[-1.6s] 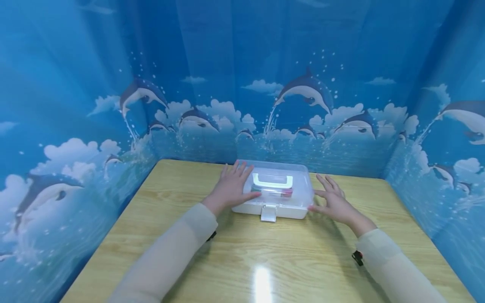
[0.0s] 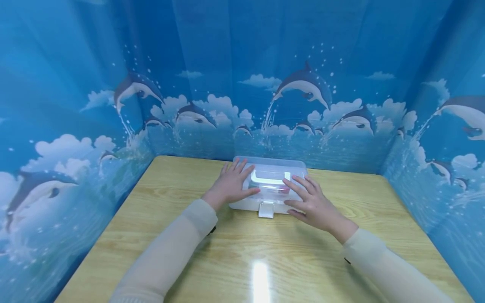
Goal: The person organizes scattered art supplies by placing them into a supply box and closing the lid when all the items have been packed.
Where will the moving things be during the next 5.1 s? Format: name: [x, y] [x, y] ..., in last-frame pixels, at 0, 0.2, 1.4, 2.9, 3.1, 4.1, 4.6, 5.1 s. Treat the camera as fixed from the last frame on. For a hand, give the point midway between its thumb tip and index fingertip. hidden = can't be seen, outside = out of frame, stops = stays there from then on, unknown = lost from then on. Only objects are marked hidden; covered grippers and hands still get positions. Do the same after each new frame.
white supply box latch: [266, 210] [266, 210] [264, 212] [267, 206] [267, 203] [266, 197] stops
right hand: [285, 209] [280, 214] [273, 219] [272, 208] [271, 205] stops

